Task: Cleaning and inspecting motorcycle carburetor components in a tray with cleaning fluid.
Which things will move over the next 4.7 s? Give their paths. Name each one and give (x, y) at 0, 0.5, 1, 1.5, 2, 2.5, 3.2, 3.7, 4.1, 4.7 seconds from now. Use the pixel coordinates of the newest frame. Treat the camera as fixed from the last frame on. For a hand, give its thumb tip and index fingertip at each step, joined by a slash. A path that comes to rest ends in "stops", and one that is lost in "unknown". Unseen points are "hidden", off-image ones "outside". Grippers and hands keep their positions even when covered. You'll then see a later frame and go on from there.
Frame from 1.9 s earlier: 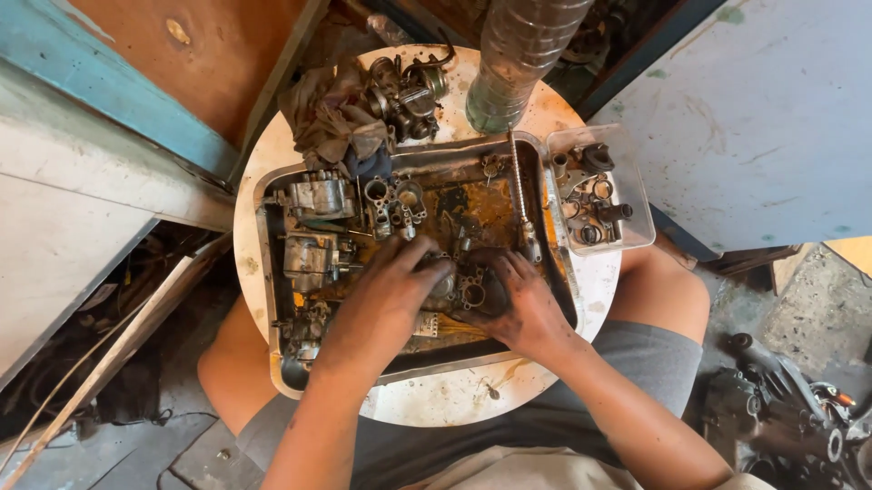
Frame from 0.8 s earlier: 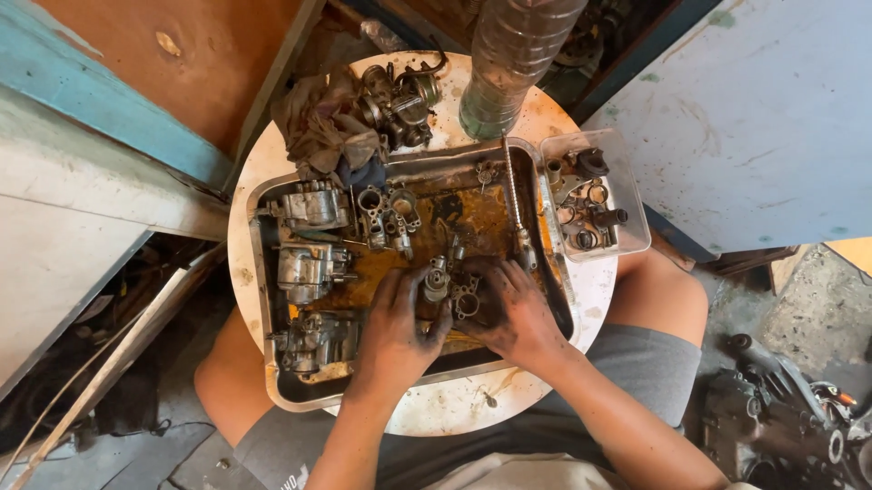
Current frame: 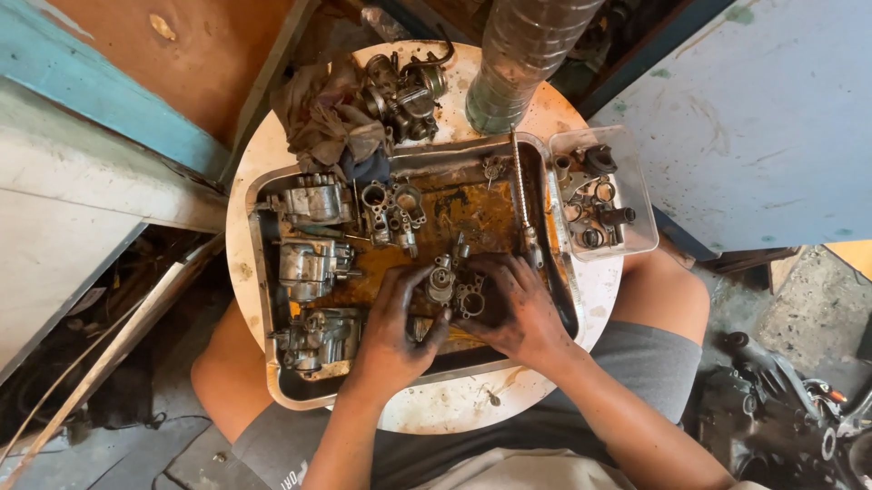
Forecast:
left hand: (441, 315)/(431, 265) (436, 315)/(429, 289) (441, 327)/(425, 301) (447, 327)/(429, 306) (459, 328)/(426, 273) (458, 314)/(432, 265) (459, 310)/(433, 261) (457, 311)/(434, 265) stops
right hand: (452, 322)/(465, 265) (450, 330)/(466, 269) (544, 319)/(540, 280) (559, 289)/(559, 278) (506, 317)/(508, 297) (643, 210)/(648, 185) (635, 221)/(613, 223) (606, 217)/(598, 212) (582, 248)/(591, 241) (498, 343)/(489, 337)

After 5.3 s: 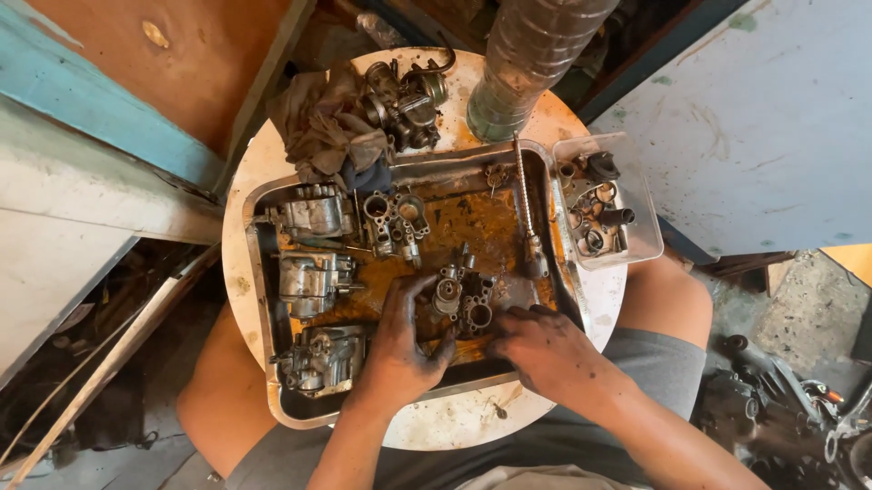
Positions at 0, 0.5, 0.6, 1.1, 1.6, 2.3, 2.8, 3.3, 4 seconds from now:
small metal carburetor body with round bores: (463, 298) (461, 297) (459, 297) (451, 288) (444, 288) (444, 294) stops
left hand: (451, 335)/(434, 277) (458, 332)/(431, 279) (459, 330)/(428, 279) (454, 322)/(429, 276) (449, 315)/(426, 276) (442, 324)/(427, 277) (442, 332)/(428, 292) stops
right hand: (529, 348)/(495, 355) (499, 322)/(497, 307) (489, 298)/(493, 283) (447, 263)/(435, 257) (442, 263)/(427, 261) (455, 328)/(443, 326) (453, 324)/(445, 324) (451, 325)/(444, 325) (447, 335)/(440, 332)

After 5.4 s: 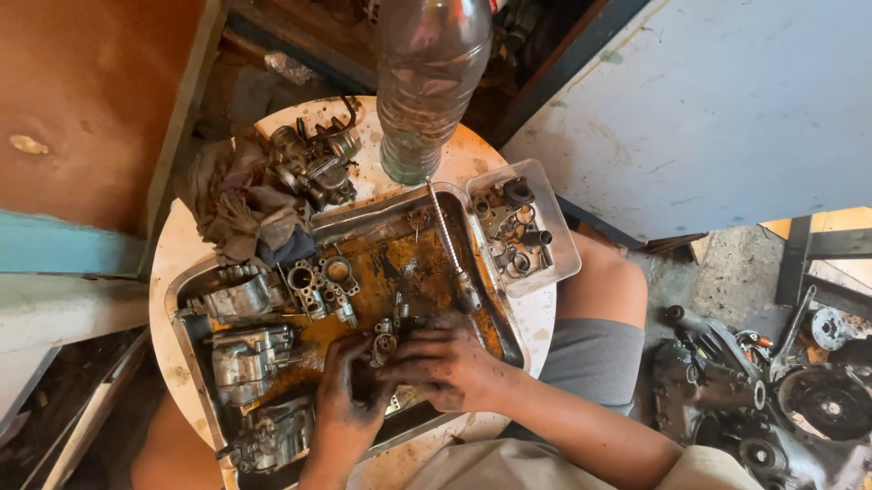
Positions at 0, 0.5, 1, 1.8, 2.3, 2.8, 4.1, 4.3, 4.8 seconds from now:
small metal carburetor body with round bores: (392, 344) (394, 344) (388, 347) (374, 355) (399, 349) stops
left hand: (398, 376)/(371, 341) (398, 380)/(374, 340) (404, 391)/(377, 353) (393, 409)/(355, 383) (402, 420)/(391, 424) (407, 414)/(389, 413) (389, 398)/(384, 400) (385, 399)/(383, 400) (374, 407)/(368, 391)
right hand: (396, 390)/(376, 375) (400, 389)/(387, 380) (395, 405)/(384, 400) (390, 430)/(386, 411) (451, 413)/(450, 403) (458, 397)/(455, 388) (450, 381)/(446, 371) (457, 372)/(454, 362) (456, 334)/(466, 286)

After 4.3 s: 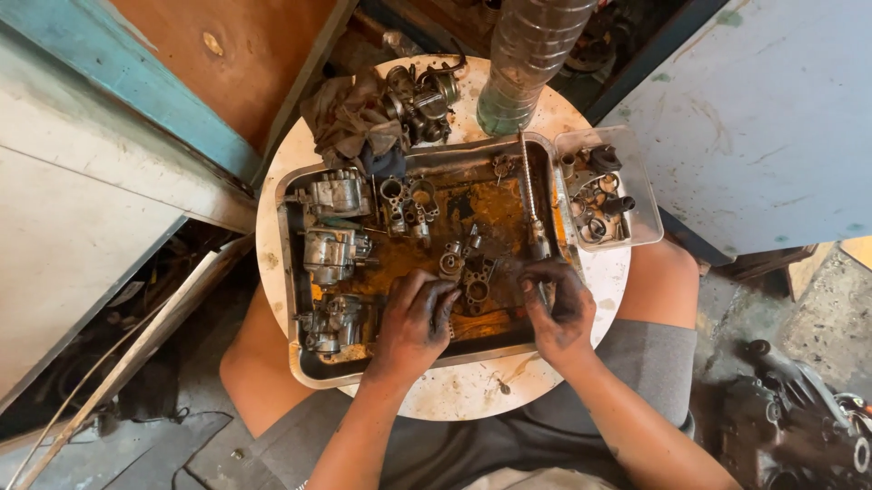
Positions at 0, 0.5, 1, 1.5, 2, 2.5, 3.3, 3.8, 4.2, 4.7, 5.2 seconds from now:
long screwdriver with a grimy handle: (534, 220) (529, 212) (572, 242) (561, 275) (548, 271) (531, 277) (464, 262) (439, 289) (438, 304) (437, 281) (450, 279)
left hand: (453, 292)/(451, 292) (443, 292)/(443, 271) (454, 295)/(447, 273) (454, 290)/(448, 281) (450, 291)/(445, 284) (449, 291)/(447, 286) (448, 295)/(445, 288) (449, 296)/(446, 261) (431, 302)/(439, 272) (429, 302)/(436, 296) (445, 292)/(443, 292)
right hand: (527, 280)/(526, 267) (524, 267)/(543, 220) (628, 241)/(617, 223) (601, 255)/(587, 244) (564, 255)/(565, 240) (535, 265)/(547, 246) (453, 276)/(419, 283) (426, 300)/(374, 300) (445, 293)/(386, 298) (411, 315)/(392, 259) (441, 296)/(410, 269)

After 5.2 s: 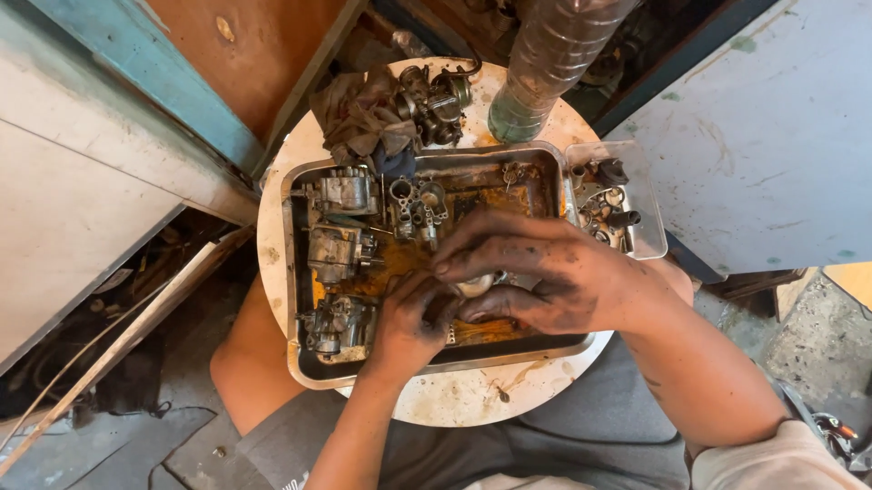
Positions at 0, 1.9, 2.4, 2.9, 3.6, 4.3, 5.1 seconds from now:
long screwdriver with a grimy handle: (471, 286) hidden (387, 319) (384, 327) (369, 321) (466, 245) (472, 243)
left hand: (456, 298)/(455, 299) (470, 303)/(470, 297) (456, 294)/(458, 285) (470, 283)/(471, 272) (447, 327)/(445, 311) (460, 309)/(457, 289) (461, 306)/(453, 297)
right hand: (473, 304)/(445, 276) (477, 421)/(456, 372) unknown

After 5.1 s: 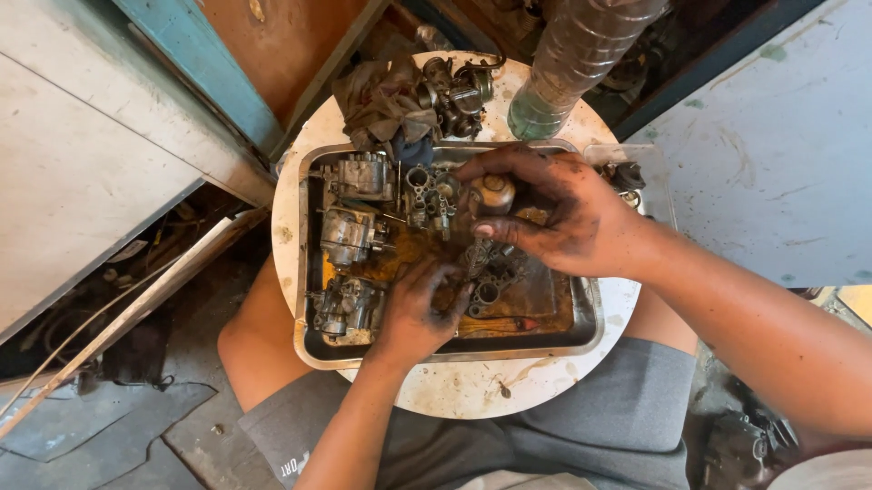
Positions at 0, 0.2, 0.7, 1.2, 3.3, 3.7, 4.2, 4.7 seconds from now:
left hand: (467, 288)/(460, 278) (466, 289)/(462, 275) (467, 286)/(463, 276) (467, 289)/(461, 279) (505, 304)/(480, 239) (494, 306)/(470, 243) (496, 321)/(466, 264) (507, 323)/(474, 263)
right hand: (477, 230)/(460, 177) (481, 239)/(461, 189) (485, 250)/(458, 197) (486, 254)/(461, 203) (493, 216)/(510, 211) (488, 260)/(479, 265) (504, 262)/(488, 233) (539, 259)/(507, 237)

